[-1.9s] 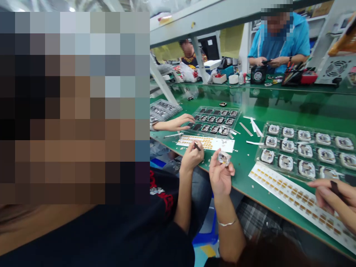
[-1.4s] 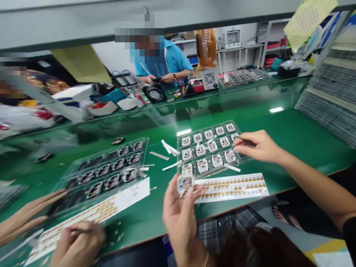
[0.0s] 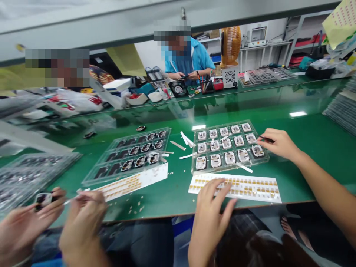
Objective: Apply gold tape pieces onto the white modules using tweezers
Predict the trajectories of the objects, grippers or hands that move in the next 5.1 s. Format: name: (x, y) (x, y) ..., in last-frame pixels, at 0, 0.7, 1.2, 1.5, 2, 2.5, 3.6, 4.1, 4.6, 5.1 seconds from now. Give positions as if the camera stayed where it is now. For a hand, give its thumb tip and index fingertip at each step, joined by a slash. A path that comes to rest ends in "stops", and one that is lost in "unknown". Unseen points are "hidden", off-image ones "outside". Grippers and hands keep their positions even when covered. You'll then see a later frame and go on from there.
white square module: (243, 155) (243, 155) (243, 155) (243, 155) (243, 155) (243, 155) (243, 155) (244, 152) (230, 144) (259, 173)
black tweezers: (266, 139) (287, 151) (274, 166) (274, 166) (273, 166) (273, 165) (282, 165) (292, 164) (294, 165) (276, 158)
left hand: (232, 202)/(233, 186) (245, 209)/(253, 185) (243, 213)/(257, 190) (241, 213)/(257, 190) (242, 211)/(258, 190) (251, 213)/(258, 191) (257, 205)/(256, 188) (244, 153)/(246, 150) (235, 146)/(232, 141) (263, 183)/(256, 176)
right hand: (257, 144)/(257, 144) (276, 148)/(272, 159) (262, 172)/(269, 169) (262, 170)/(268, 169) (261, 169)/(267, 168) (261, 170)/(267, 168) (275, 165)/(279, 166) (285, 165)/(289, 166) (286, 164)/(290, 165) (280, 152)/(279, 155)

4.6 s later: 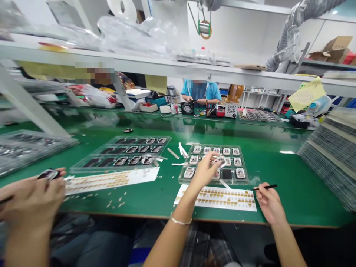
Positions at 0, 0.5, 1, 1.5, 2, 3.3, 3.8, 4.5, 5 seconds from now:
white square module: (219, 161) (237, 189) (229, 194) (223, 198) (221, 196) (223, 189) (218, 191) (211, 193) (205, 204)
black tweezers: (265, 188) (250, 176) (244, 177) (236, 177) (234, 176) (235, 173) (233, 171) (229, 169) (218, 176)
left hand: (222, 163)/(221, 159) (238, 197)/(234, 192) (228, 201)/(233, 203) (224, 202)/(224, 206) (222, 199)/(222, 202) (219, 202)/(224, 198) unknown
right hand: (260, 186)/(263, 188) (252, 171)/(253, 175) (243, 175)/(245, 177) (236, 174)/(240, 176) (238, 172)/(239, 174) (235, 166)/(237, 175) unknown

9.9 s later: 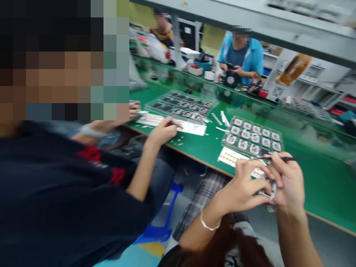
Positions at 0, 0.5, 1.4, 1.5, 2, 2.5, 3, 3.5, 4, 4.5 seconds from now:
white square module: (268, 189) (280, 187) (277, 182) (275, 183) (246, 155) (245, 160) (246, 168) (255, 178) stops
black tweezers: (279, 158) (305, 173) (300, 167) (297, 168) (299, 168) (300, 174) (311, 176) (309, 187) (312, 197) (313, 199)
small gold tape piece: hidden (263, 165) (259, 165) (257, 168) (256, 169) (254, 174) (260, 182) (256, 175) (258, 176) (259, 176)
left hand: (272, 198)/(268, 192) (269, 204)/(270, 196) (264, 187)/(273, 185) (266, 187)/(276, 184) (249, 160)/(240, 161) (250, 174)/(253, 175) (253, 186)/(258, 185) (253, 196)/(259, 175) (252, 196)/(260, 174) (253, 197)/(263, 176)
right hand: (271, 154)/(277, 158) (299, 174)/(314, 175) (291, 165)/(300, 167) (288, 166)/(296, 168) (289, 166)/(298, 167) (282, 176)/(294, 174) (298, 178)/(307, 175) (284, 188)/(294, 187) (279, 192)/(286, 190) (279, 191)/(285, 191)

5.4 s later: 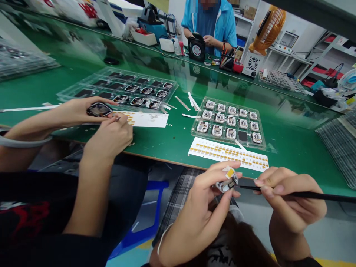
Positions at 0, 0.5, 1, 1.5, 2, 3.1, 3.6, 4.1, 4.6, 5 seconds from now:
white square module: (227, 180) (228, 180) (226, 181) (233, 189) (232, 184) hidden hidden (236, 181) (236, 188) (236, 186)
black tweezers: (295, 194) (295, 191) (293, 163) (269, 164) (278, 165) (265, 168) (278, 174) (290, 180) stops
small gold tape piece: (230, 173) (229, 166) (235, 161) (243, 180) (252, 177) hidden hidden (251, 191) (241, 195) (239, 191)
left hand: (228, 199)/(230, 179) (229, 195)/(229, 173) (236, 191)/(235, 170) (241, 197)/(248, 185) (240, 193)/(239, 175) unknown
right hand: (263, 191)/(275, 197) (274, 202)/(285, 201) (285, 166)/(293, 161) (268, 161)/(270, 161) (277, 163)/(283, 163) (266, 185)/(268, 180) unknown

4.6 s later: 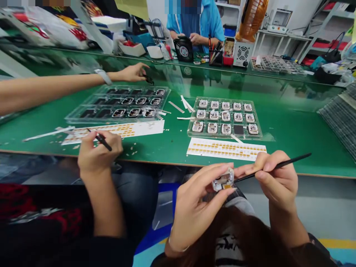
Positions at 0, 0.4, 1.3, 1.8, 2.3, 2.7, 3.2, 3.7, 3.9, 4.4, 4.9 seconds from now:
black tweezers: (273, 167) (273, 167) (277, 188) (278, 178) (277, 167) (269, 168) (271, 168) (271, 173) (271, 178) (270, 181) (271, 182)
small gold tape piece: (227, 186) (226, 182) (226, 183) (226, 182) (245, 177) (225, 184) (225, 183) stops
left hand: (228, 192)/(227, 168) (230, 191)/(229, 166) (230, 193)/(231, 167) (230, 191)/(231, 167) (234, 189)/(229, 189) (230, 191)/(221, 193) (229, 192)/(223, 183) (228, 192)/(223, 185) (228, 191)/(225, 180) (229, 189)/(224, 192) (227, 188)/(223, 193)
right hand: (256, 175)/(267, 171) (254, 175)/(265, 170) (284, 189)/(270, 203) (260, 191)/(274, 185) (280, 167)/(290, 164) (256, 176)/(266, 172) (254, 179)/(264, 171) (252, 184)/(265, 183) (254, 187)/(264, 185) (267, 184)/(263, 191) (262, 185)/(264, 191)

